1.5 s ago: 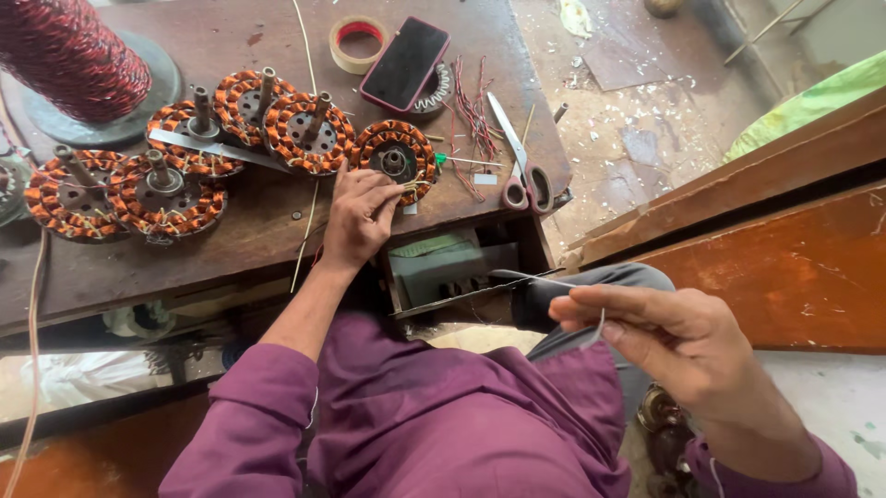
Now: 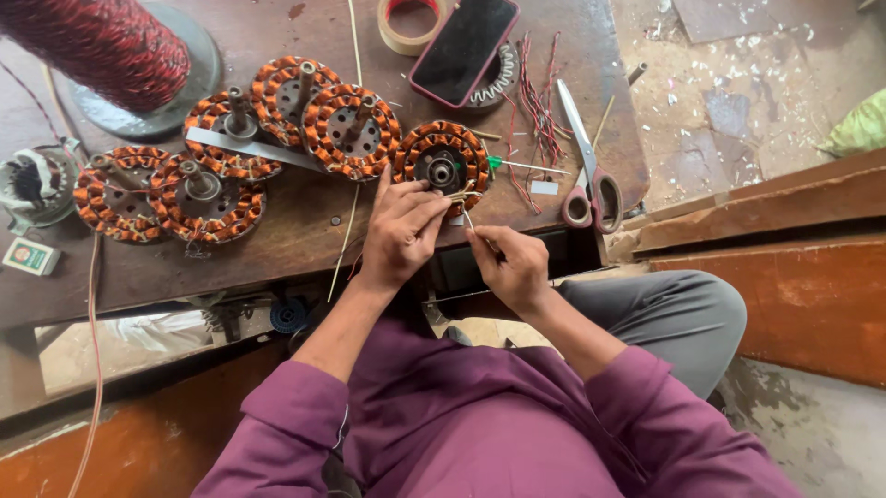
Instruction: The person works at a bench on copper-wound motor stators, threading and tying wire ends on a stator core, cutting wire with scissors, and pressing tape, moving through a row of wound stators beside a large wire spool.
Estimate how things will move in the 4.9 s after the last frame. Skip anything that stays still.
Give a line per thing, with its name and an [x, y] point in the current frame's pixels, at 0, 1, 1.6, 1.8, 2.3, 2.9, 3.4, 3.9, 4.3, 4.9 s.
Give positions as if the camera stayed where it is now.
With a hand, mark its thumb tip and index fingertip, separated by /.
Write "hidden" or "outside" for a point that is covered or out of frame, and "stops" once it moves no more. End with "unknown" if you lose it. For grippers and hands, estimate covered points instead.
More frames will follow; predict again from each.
copper-wound stator with lead wires: [440, 169] [432, 194] [516, 164] [523, 166] [532, 165] [541, 167] [537, 169] [555, 173] [493, 175] [486, 176]
white tying string: [468, 220] [451, 227] [540, 194] [543, 203] [552, 200] [560, 201] [561, 202] [565, 220] [503, 218] [509, 204]
left hand: [445, 212]/[447, 202] [429, 248]/[434, 236] [525, 216]/[517, 196] [527, 219]/[513, 201] [518, 196]/[532, 185] [531, 204]/[549, 188] [529, 209]/[537, 197] [548, 238]/[541, 224] [486, 227]/[479, 207] [496, 218]/[498, 212]
right hand: [468, 233]/[476, 230] [444, 243]/[454, 238] [533, 214]/[541, 209] [537, 215]/[546, 212] [548, 211]/[556, 207] [555, 214]/[563, 208] [552, 219]/[558, 212] [583, 234]/[581, 200] [523, 218]/[521, 204] [511, 220]/[507, 206]

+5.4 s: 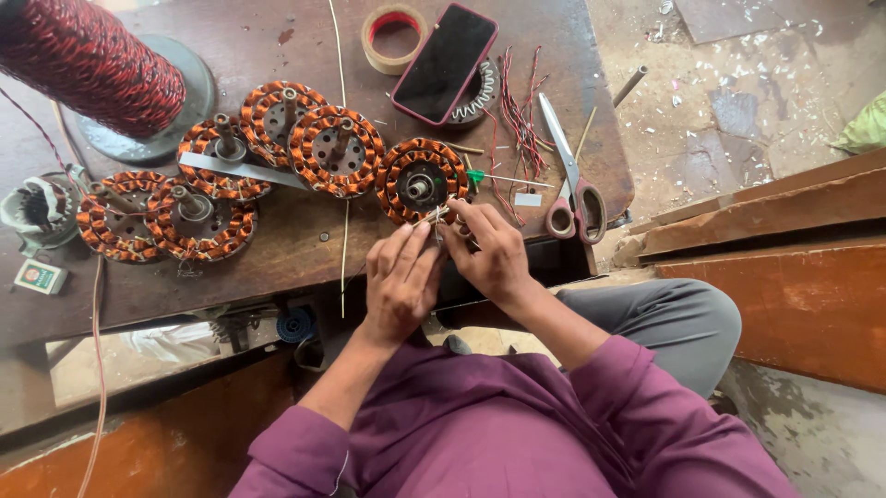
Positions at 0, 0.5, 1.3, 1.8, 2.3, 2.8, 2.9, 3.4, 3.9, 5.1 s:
white tying string: [438, 219] [436, 211] [439, 216] [426, 227] [432, 234] [453, 225] [455, 232] [436, 202] [429, 211] [422, 235]
left hand: [437, 257]/[432, 242] [422, 228]/[429, 215] [418, 228]/[429, 215] [425, 238]/[411, 231] [424, 256]/[421, 245] [447, 253]/[447, 238] [450, 251]/[446, 239] [432, 256]/[426, 255] [409, 228]/[415, 224] [425, 260]/[424, 246]
right hand: [445, 228]/[451, 201] [444, 220]/[444, 201] [442, 225]/[441, 204] [441, 221]/[438, 203] [446, 223]/[445, 206] [465, 239]/[479, 207] [466, 254]/[467, 247] [439, 182]/[441, 172] [449, 182]/[459, 184] [420, 264]/[416, 273]

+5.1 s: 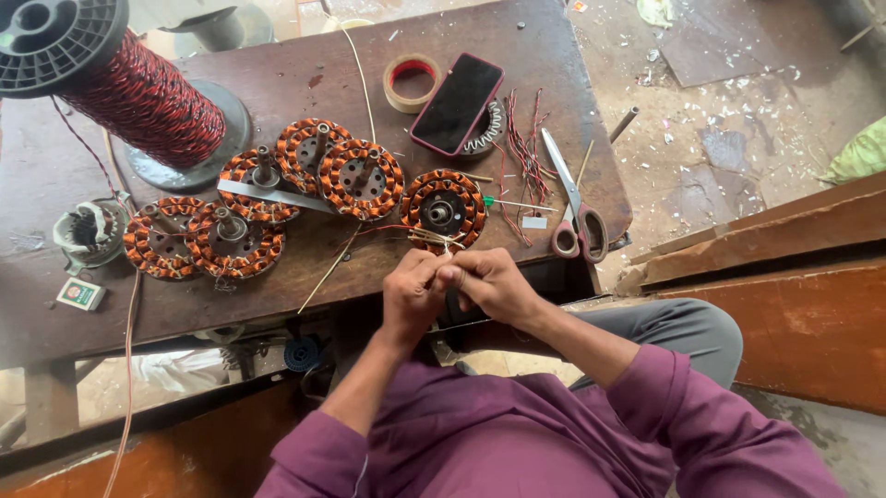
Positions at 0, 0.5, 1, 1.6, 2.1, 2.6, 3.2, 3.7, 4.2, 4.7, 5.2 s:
scissors with maroon handles: [574, 202] [574, 202] [574, 201] [496, 301] [451, 245] [549, 274] [573, 184] stops
white tying string: [448, 248] [461, 239] [449, 241] [444, 231] [440, 207] [423, 229] [450, 255] [455, 246] [443, 231] [446, 224] [444, 231]
left hand: [452, 269]/[451, 257] [436, 239]/[430, 242] [443, 247]/[438, 251] [436, 229]/[435, 225] [436, 209]/[436, 215] [415, 238]/[416, 239] [443, 272]/[449, 271] [431, 256]/[410, 220] [426, 246]/[423, 215] [422, 223]/[430, 217] [442, 243]/[438, 234]
right hand: [447, 274]/[442, 283] [485, 264]/[470, 254] [573, 229]/[594, 206] [557, 323]/[503, 307] [485, 226]/[450, 228] [548, 246]/[542, 228] [467, 282]/[459, 283] [455, 261]/[465, 256] [445, 245]/[450, 236] [441, 238]/[448, 233] [455, 233]/[443, 217]

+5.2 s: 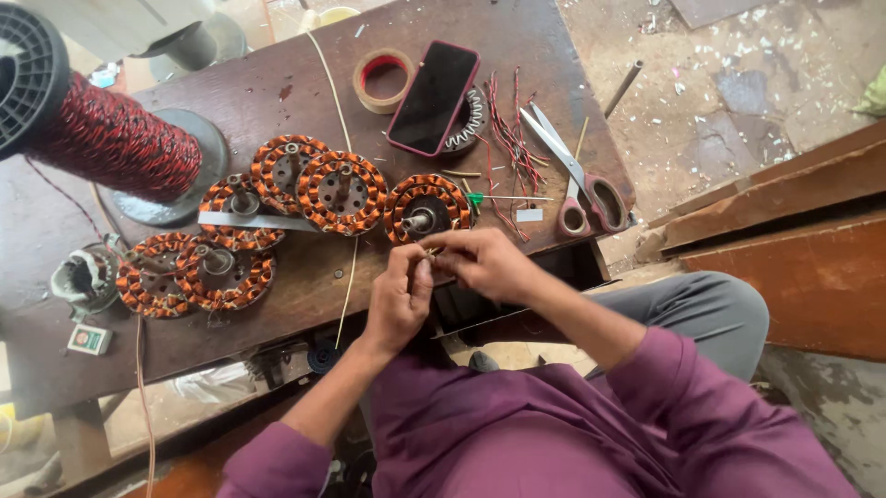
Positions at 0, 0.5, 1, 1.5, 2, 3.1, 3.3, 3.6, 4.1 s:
white tying string: [431, 256] [420, 250] [421, 249] [425, 245] [420, 258] [420, 254] [421, 274] [427, 272] [410, 270]
left hand: [430, 268]/[425, 259] [412, 259]/[414, 242] [422, 271]/[411, 260] [421, 255]/[423, 248] [420, 276]/[414, 272] [397, 251]/[390, 241] [398, 281]/[401, 274] [420, 285]/[424, 271] [397, 285]/[399, 286]
right hand: [442, 258]/[428, 242] [434, 256]/[425, 244] [439, 247]/[436, 238] [442, 256]/[421, 245] [437, 260]/[438, 254] [426, 289]/[428, 284] [424, 331]/[430, 316] [419, 312]/[420, 308] [434, 294]/[436, 283]

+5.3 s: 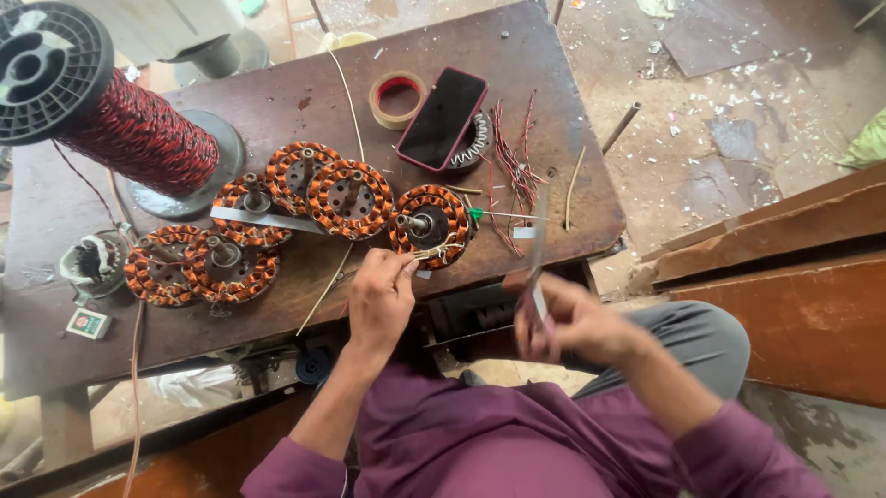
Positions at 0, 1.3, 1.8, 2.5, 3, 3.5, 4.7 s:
scissors with maroon handles: [536, 277] [516, 316] [565, 215] stops
copper-wound stator with lead wires: [428, 225] [427, 230] [427, 230] [427, 225] [452, 238] [441, 241] [423, 250]
left hand: [411, 264]/[412, 258] [405, 312]/[406, 305] [365, 272]/[375, 260] [391, 185]/[410, 190] [464, 204]/[471, 198] [447, 295]/[456, 278] [405, 309]/[403, 294]
right hand: [545, 343]/[514, 291] [493, 343]/[490, 289] [507, 255]/[504, 235] [444, 189]/[443, 187] [448, 176]/[443, 173] [457, 317]/[453, 301] [470, 198]/[478, 165]

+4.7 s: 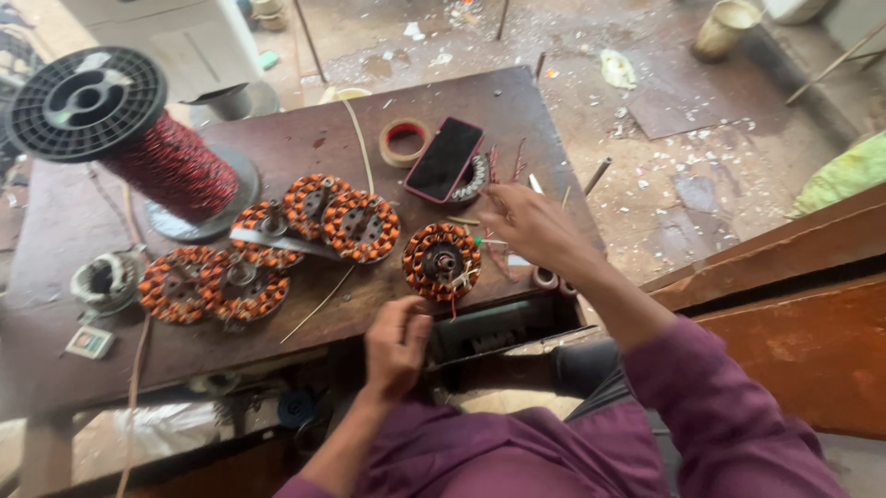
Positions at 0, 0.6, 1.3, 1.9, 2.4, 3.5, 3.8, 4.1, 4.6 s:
scissors with maroon handles: [545, 256] [547, 254] [502, 285] [509, 276] [505, 271] [556, 299] [553, 311] [534, 326] [518, 328]
copper-wound stator with lead wires: [442, 261] [456, 260] [466, 262] [471, 263] stops
left hand: [426, 313]/[422, 301] [450, 231]/[460, 229] [459, 236]/[462, 232] [465, 237]/[471, 231] [464, 240]/[468, 233] [464, 224]/[463, 218] [473, 297]/[500, 283] [496, 292]/[501, 283] [500, 289]/[501, 284]
right hand: [483, 217]/[489, 192] [555, 279]/[537, 256] [513, 333]/[506, 281] [524, 324]/[521, 270] [518, 314]/[523, 259] [553, 343]/[562, 304] [549, 353]/[559, 313] [535, 378]/[545, 324] [537, 372]/[532, 320]

